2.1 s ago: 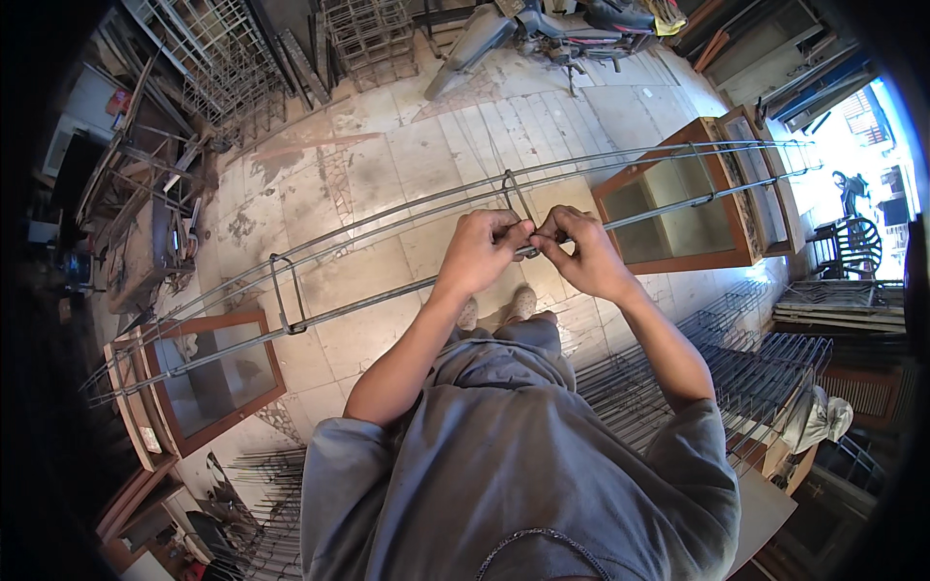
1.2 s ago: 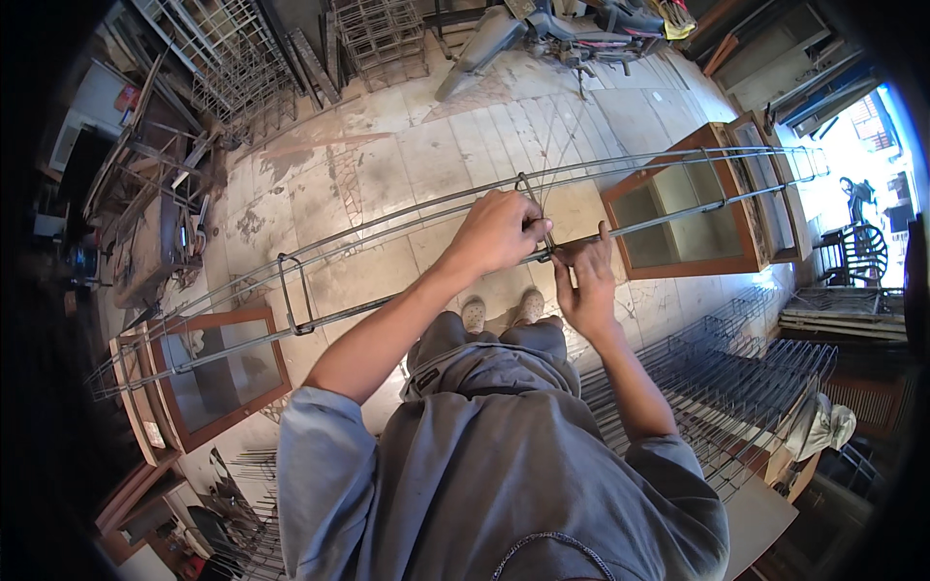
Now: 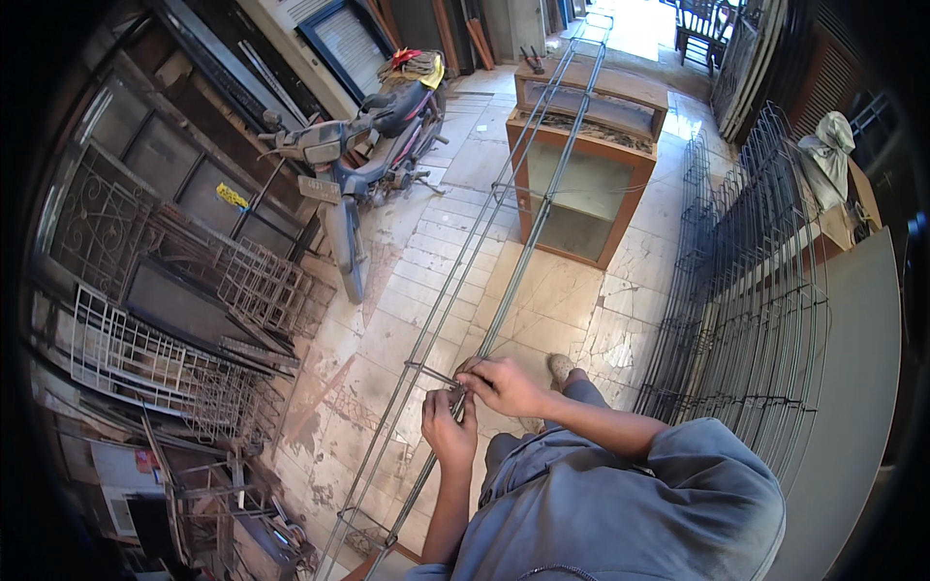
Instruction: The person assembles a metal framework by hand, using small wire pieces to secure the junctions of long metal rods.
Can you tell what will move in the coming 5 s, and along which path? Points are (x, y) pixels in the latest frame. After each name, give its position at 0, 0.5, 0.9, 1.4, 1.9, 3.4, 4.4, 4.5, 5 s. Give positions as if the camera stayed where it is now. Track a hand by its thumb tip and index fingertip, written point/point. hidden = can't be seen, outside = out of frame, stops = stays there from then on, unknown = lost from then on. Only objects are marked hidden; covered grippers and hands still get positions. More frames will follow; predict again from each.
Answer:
long steel rod cage: (436, 379) (436, 376) (437, 377) (446, 374) (456, 375) (454, 379) (445, 398) (438, 413) (438, 413)
left hand: (467, 394)/(456, 400) (465, 388)/(460, 399) (464, 390)/(458, 389) (457, 392)/(454, 386) (440, 398)/(434, 388) (429, 407)/(408, 406) (432, 414)/(393, 413) (421, 434)/(381, 440) (542, 505)/(537, 501)
right hand: (464, 380)/(463, 377) (469, 376)/(464, 374) (471, 378)/(467, 374) (518, 385)/(511, 363) (736, 318)/(738, 289) (815, 350)/(815, 347) (816, 373)/(817, 373) (829, 356)/(828, 358) (846, 180)/(838, 190)

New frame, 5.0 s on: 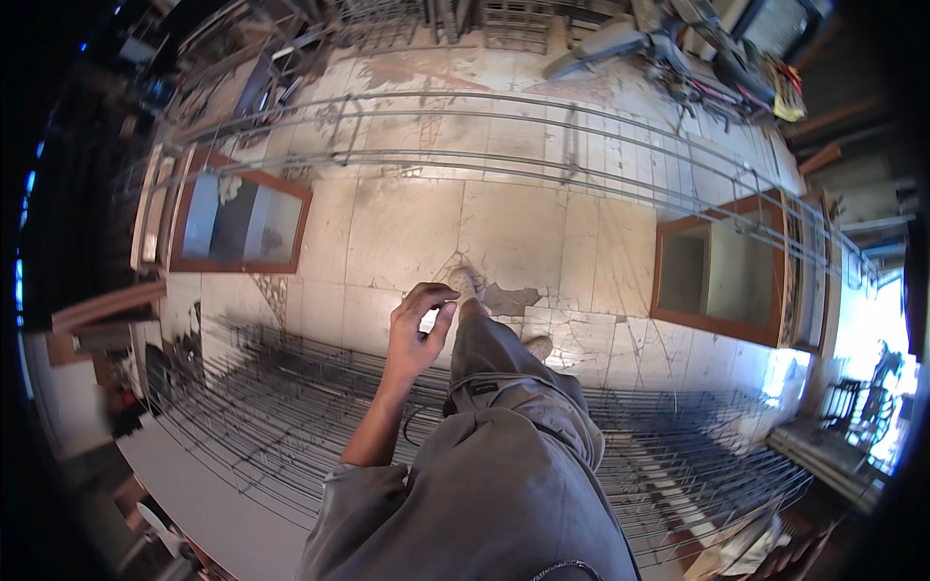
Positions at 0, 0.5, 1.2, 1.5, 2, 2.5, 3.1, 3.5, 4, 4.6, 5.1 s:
long steel rod cage: (570, 144) (570, 144) (542, 134) (517, 139) (365, 139) (356, 129) (344, 127) stops
thin tie wire: hidden hidden (506, 87) (488, 102) (402, 96) (382, 96) (423, 162) (501, 313) (502, 344) (506, 351) (445, 338)
left hand: (455, 302)/(456, 294) (312, 225)/(319, 223) (278, 196)/(287, 196) (336, 198)/(346, 185) (379, 246)/(396, 243) (276, 240)/(291, 239) (267, 245)/(280, 247) (268, 233)/(282, 236) (306, 215)/(321, 220) (304, 218)/(319, 224) (280, 214)/(297, 195)
right hand: (822, 533)/(821, 523) (774, 46)/(745, 41) (508, 102)/(516, 98) (484, 112)/(498, 121) (380, 93)/(395, 119) (378, 99)/(378, 110) (413, 176)/(434, 182) (494, 327)/(504, 331) (490, 353)/(496, 354) (499, 359)/(507, 358) (441, 347)/(449, 350)

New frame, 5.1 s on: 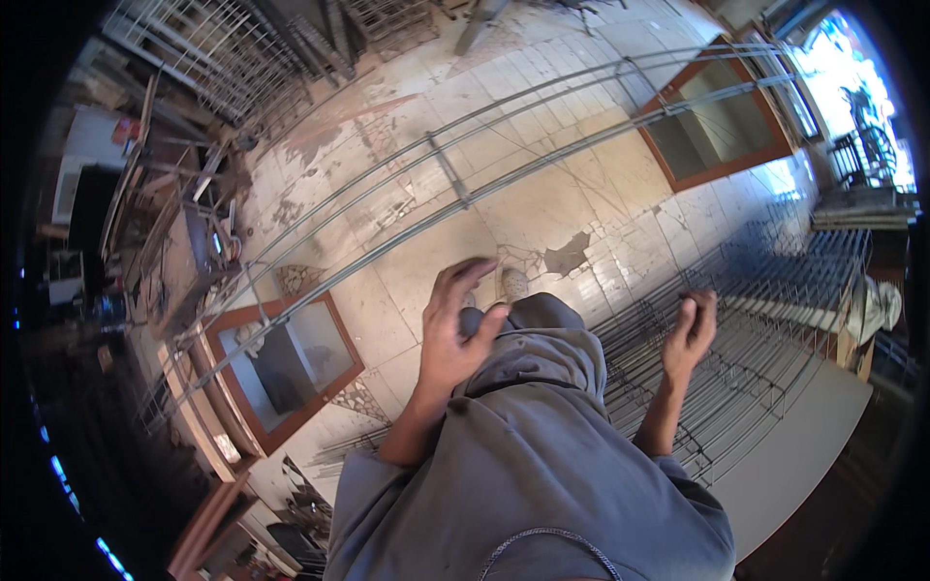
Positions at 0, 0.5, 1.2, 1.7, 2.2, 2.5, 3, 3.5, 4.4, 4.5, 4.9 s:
thin tie wire: (680, 290) (606, 319) (560, 342) (638, 339) (659, 420) (585, 401) (412, 342) (390, 352) (379, 345) (370, 335) (365, 318)
left hand: (496, 289)/(486, 260) (445, 241)/(491, 230) (257, 367)/(297, 381) (479, 366)/(482, 385) (410, 304)/(422, 306) (395, 317)/(404, 314) (284, 327)/(301, 306) (283, 306)/(296, 282) (237, 291)/(242, 284) (230, 287)/(231, 282) (223, 270)/(221, 263)
right hand: (688, 297)/(685, 297) (607, 342)/(612, 335) (572, 356)/(573, 340) (647, 346)/(645, 335) (675, 424)/(682, 408) (653, 427)/(660, 410) (442, 377)/(437, 359) (453, 377)/(444, 363) (479, 384)/(482, 388) (484, 382)/(483, 387) (485, 375)/(483, 363)

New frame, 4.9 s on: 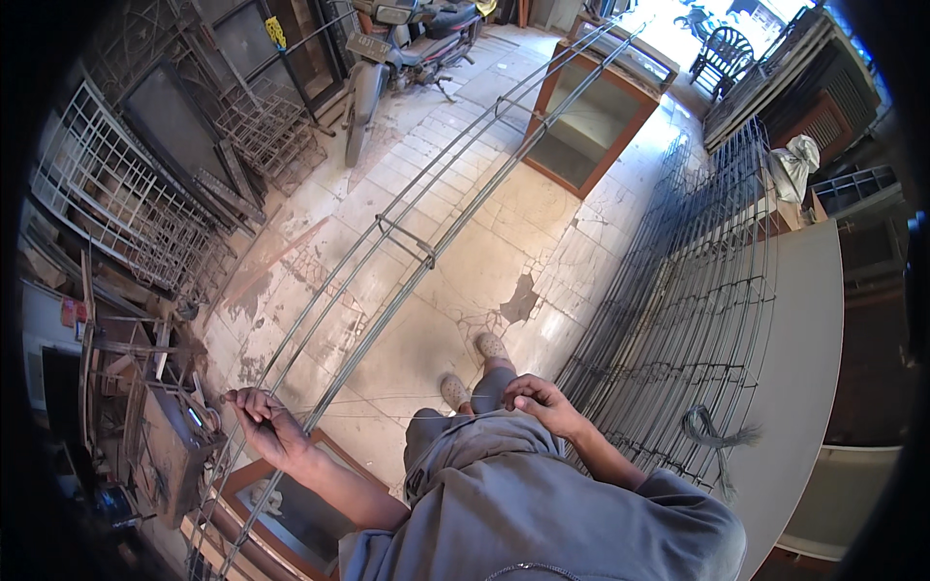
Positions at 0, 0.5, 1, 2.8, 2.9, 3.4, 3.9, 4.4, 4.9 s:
thin tie wire: (385, 398) (383, 419) (385, 411) hidden hidden (470, 316) (435, 291) (435, 269) (435, 265)
left hand: (229, 405)/(225, 397) (226, 408)/(220, 400) (228, 411)/(223, 400) (251, 381)/(249, 368) (260, 375)/(259, 362) (458, 302)/(463, 296) (400, 282)/(399, 281) (425, 261)/(426, 265) (427, 266)/(423, 265)
right hand: (513, 401)/(505, 395) (520, 407)/(518, 399) (535, 392)/(531, 375) (550, 412)/(547, 386) (554, 409)/(553, 374) (479, 331)/(482, 323) (463, 293)/(462, 289) (449, 274)/(445, 269) (441, 274)/(441, 274)

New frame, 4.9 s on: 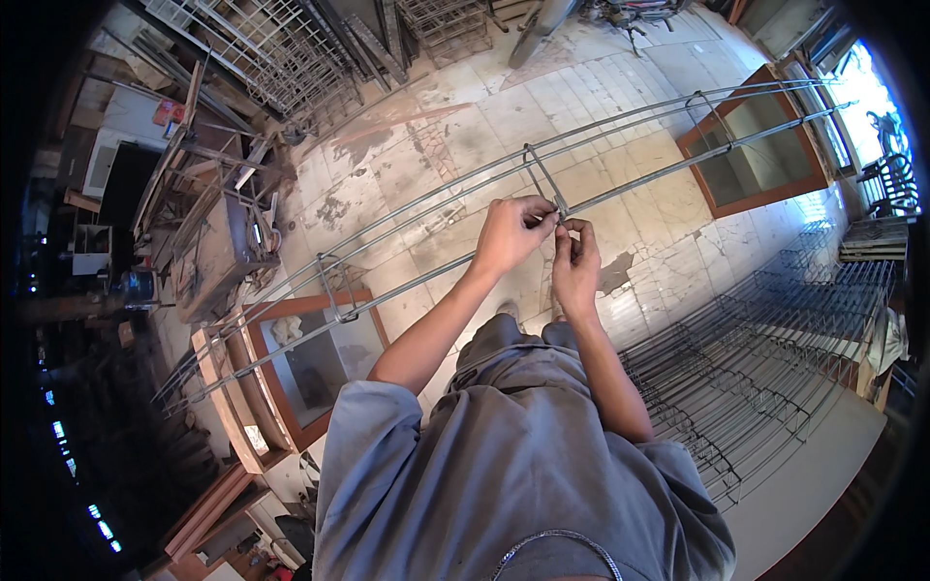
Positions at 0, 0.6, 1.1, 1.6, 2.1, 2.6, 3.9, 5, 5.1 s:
thin tie wire: (561, 221) (564, 215) (565, 214) (568, 214) (563, 203) (573, 198) (576, 208) (563, 214) (562, 217)
left hand: (554, 217)/(550, 214) (560, 219)/(546, 222) (568, 208)/(553, 211) (558, 217)/(553, 211) (563, 224)/(557, 206) (577, 216)/(562, 209) (563, 212)/(550, 219) stops
right hand: (562, 232)/(562, 231) (565, 226)/(566, 229) (566, 224)/(568, 225) (573, 230)/(576, 226) (573, 226)/(578, 207) (572, 177)/(569, 162) (601, 223)/(595, 207) (567, 221)/(571, 216) (565, 227)/(568, 220)

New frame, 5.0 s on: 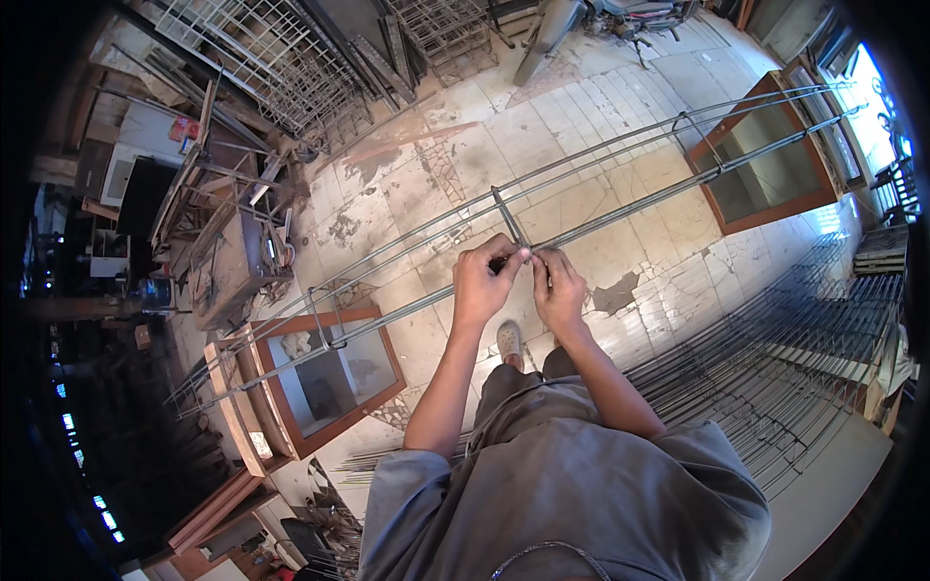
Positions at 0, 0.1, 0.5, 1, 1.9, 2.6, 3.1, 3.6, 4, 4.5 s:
thin tie wire: (530, 253) (530, 255) (528, 253) (529, 257) (521, 241) (526, 242) (523, 233) (523, 230) (524, 230) (526, 240)
left hand: (524, 252)/(518, 257) (524, 252)/(517, 256) (520, 253)/(514, 258) (525, 255)/(520, 259) (535, 253)/(529, 245) (520, 238)/(522, 242) (518, 225)/(519, 233) (519, 226)/(518, 229) (523, 223)/(519, 225) (515, 225)/(516, 226)
right hand: (536, 259)/(540, 254) (535, 264)/(538, 257) (534, 259)/(536, 253) (531, 272)/(533, 259) (531, 241)/(539, 235) (531, 236)/(534, 214) (533, 232)/(532, 230) (533, 235)/(536, 232) (531, 237)/(531, 234) (533, 257)/(532, 249)

